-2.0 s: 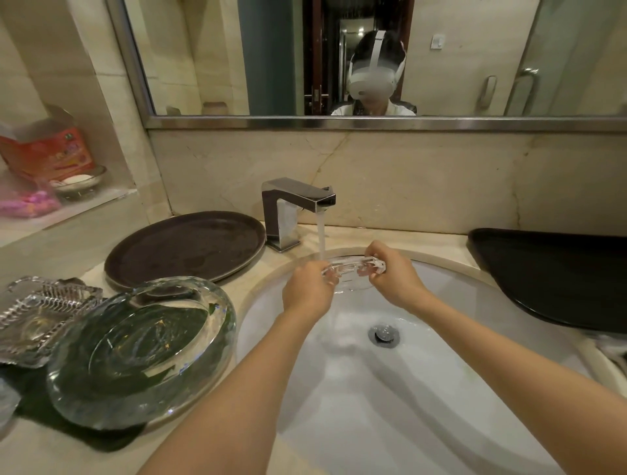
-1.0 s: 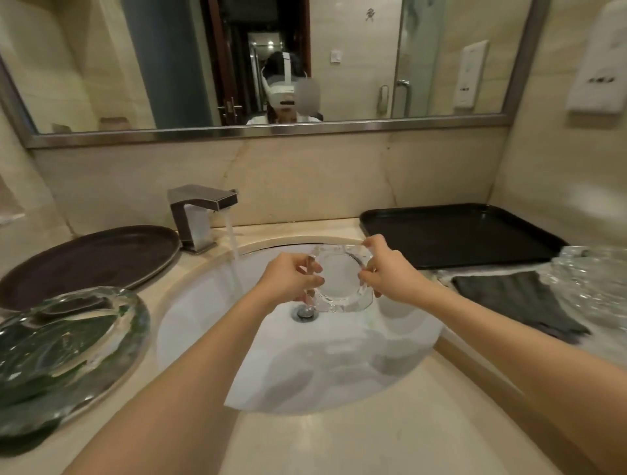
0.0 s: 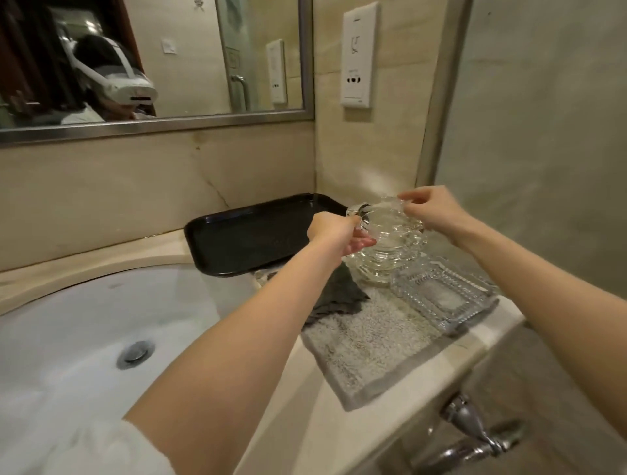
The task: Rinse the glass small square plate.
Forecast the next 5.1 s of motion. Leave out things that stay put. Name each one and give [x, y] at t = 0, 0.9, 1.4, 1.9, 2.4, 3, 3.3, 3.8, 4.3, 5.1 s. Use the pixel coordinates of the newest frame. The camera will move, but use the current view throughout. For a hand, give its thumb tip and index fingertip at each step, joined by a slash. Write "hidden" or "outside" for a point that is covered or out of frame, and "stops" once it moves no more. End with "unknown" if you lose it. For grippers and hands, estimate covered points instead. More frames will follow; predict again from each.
small clear glass dish with rounded corners: [388, 221] [376, 230] hidden hidden hidden hidden hidden hidden hidden hidden
small octagonal clear glass dish: hidden hidden hidden outside outside outside [26, 310] [54, 334] [52, 326] [54, 336]
left hand: [358, 223]/[361, 230] [195, 223]/[193, 221] outside unknown
right hand: [406, 210]/[395, 196] [199, 221]/[191, 221] outside unknown

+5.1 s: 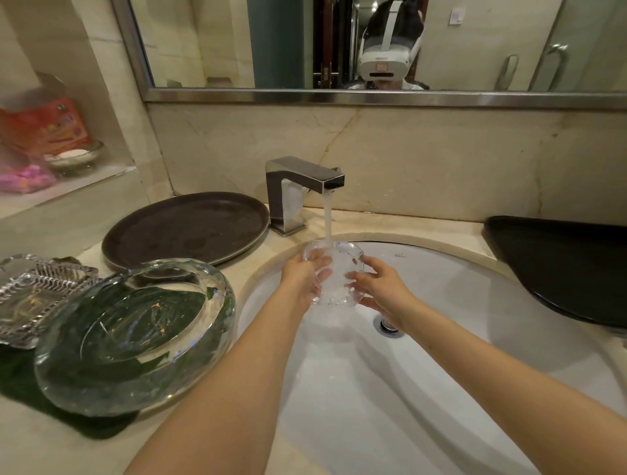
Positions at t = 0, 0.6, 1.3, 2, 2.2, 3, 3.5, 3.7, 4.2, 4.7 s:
small octagonal clear glass dish: [333, 272] [329, 277] [343, 270] [357, 247] [361, 247] [350, 255] [343, 280] [344, 300] [339, 269] [346, 274]
left hand: [326, 260]/[323, 250] [311, 264]/[319, 255] [327, 243]/[325, 234] [334, 250]/[338, 253] [334, 257]/[333, 250] [333, 253]/[329, 244] [342, 266]/[330, 257] [353, 271]/[344, 264] [323, 243]/[323, 241] [321, 240]/[332, 252]
right hand: [353, 274]/[354, 257] [355, 272]/[348, 254] [358, 280]/[353, 268] [366, 263]/[368, 254] [362, 265]/[368, 253] [365, 257]/[356, 248] [361, 257]/[349, 255] [355, 265]/[338, 263] [358, 270]/[350, 258] [364, 260]/[353, 248]

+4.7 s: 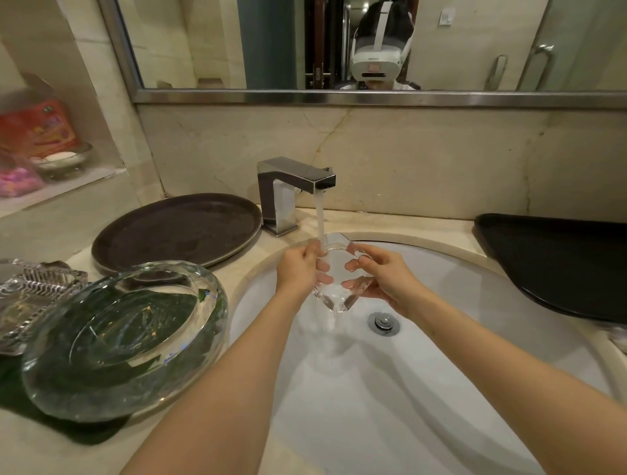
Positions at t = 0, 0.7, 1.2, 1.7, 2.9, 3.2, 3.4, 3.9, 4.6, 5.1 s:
small octagonal clear glass dish: [339, 273] [325, 269] [329, 267] [335, 266] [324, 270] [327, 270] [328, 271] [338, 277] [349, 266] [369, 292]
left hand: [313, 240]/[325, 252] [298, 234]/[337, 261] [307, 237]/[343, 251] [306, 235]/[336, 249] [312, 237]/[334, 267] [313, 253]/[321, 258] [320, 253]/[327, 259] [321, 253]/[330, 266] [342, 254]/[348, 239] [345, 287]/[365, 264]
right hand: [356, 259]/[345, 247] [354, 278]/[333, 261] [317, 273]/[330, 242] [348, 258]/[340, 266] [332, 283]/[344, 279] [317, 297]/[319, 272] [317, 305]/[330, 265] [316, 298]/[324, 257] [366, 275]/[364, 268] [396, 289]/[381, 272]

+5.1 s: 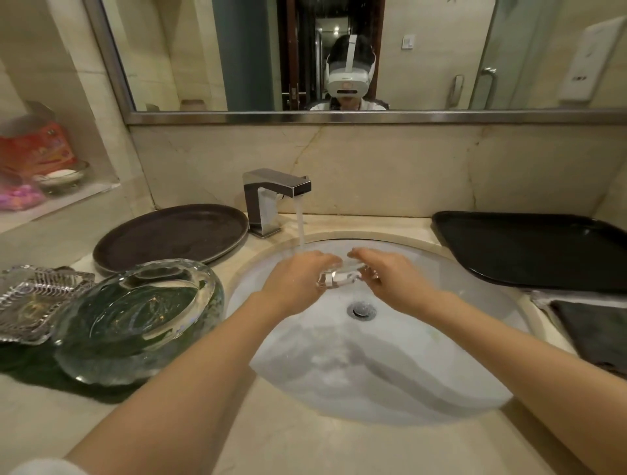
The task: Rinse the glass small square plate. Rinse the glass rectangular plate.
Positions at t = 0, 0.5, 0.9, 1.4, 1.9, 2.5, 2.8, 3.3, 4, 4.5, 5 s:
small octagonal clear glass dish: [342, 275] [352, 281] [374, 278] [543, 246] outside outside outside hidden hidden hidden hidden
square ribbed glass plate: [32, 303] [32, 303] [32, 303] [32, 303] [32, 303] [32, 303] [32, 303] [32, 303] [37, 302] [50, 244] [240, 219]
left hand: [323, 275]/[339, 255] [331, 277]/[337, 270] [351, 275]/[349, 277] [505, 252]/[506, 252] outside outside [565, 214]/[572, 220] [239, 243]/[235, 233] outside outside [201, 215]/[204, 207]
right hand: [365, 274]/[353, 261] [369, 277]/[365, 273] [391, 273]/[387, 268] [570, 232]/[572, 218] outside outside [621, 200]/[611, 207] [252, 246]/[251, 249] [70, 262]/[89, 267] [73, 219]/[92, 226] [261, 197]/[254, 212]

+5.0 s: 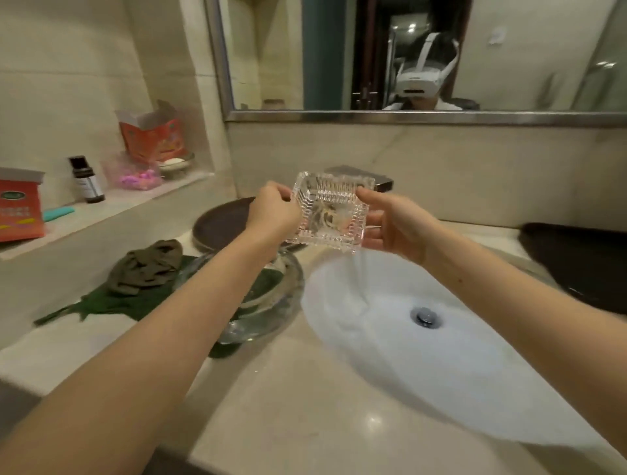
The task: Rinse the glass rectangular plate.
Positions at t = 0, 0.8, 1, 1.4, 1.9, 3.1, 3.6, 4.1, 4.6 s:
square ribbed glass plate: [329, 211] [402, 240] [390, 249] [383, 254] [398, 265] [388, 258] stops
left hand: [292, 205]/[295, 198] [382, 236]/[380, 233] [374, 250]/[372, 245] [367, 272]/[370, 254] [388, 247]/[388, 261] [357, 233]/[374, 255] [355, 236]/[371, 249] [369, 240]/[370, 249] [382, 227]/[369, 260]
right hand: [350, 192]/[342, 206] [410, 228]/[395, 235] [402, 259]/[392, 249] [406, 270]/[397, 251] [372, 297]/[377, 255] [414, 259]/[399, 255] [413, 272]/[402, 259] [400, 233]/[386, 252] [395, 238]/[379, 257]

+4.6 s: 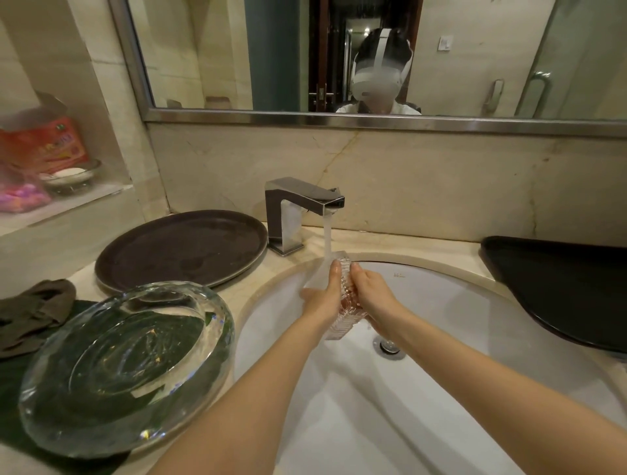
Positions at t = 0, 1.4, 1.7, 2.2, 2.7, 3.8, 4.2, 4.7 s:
square ribbed glass plate: [338, 296] [338, 295] [334, 292] [337, 291] [350, 311] [344, 302] [358, 316] [339, 290]
left hand: [336, 252]/[325, 286] [320, 268]/[335, 272] [323, 261]/[332, 261] [332, 264]/[328, 265] [336, 260]/[334, 283] [317, 254]/[327, 278] [362, 279]/[345, 303] [315, 260]/[330, 273]
right hand: [352, 263]/[334, 285] [353, 257]/[343, 263] [336, 253]/[350, 257] [326, 258]/[328, 275] [346, 259]/[335, 269] [344, 268]/[350, 275] [335, 275]/[342, 276] [359, 250]/[357, 285]

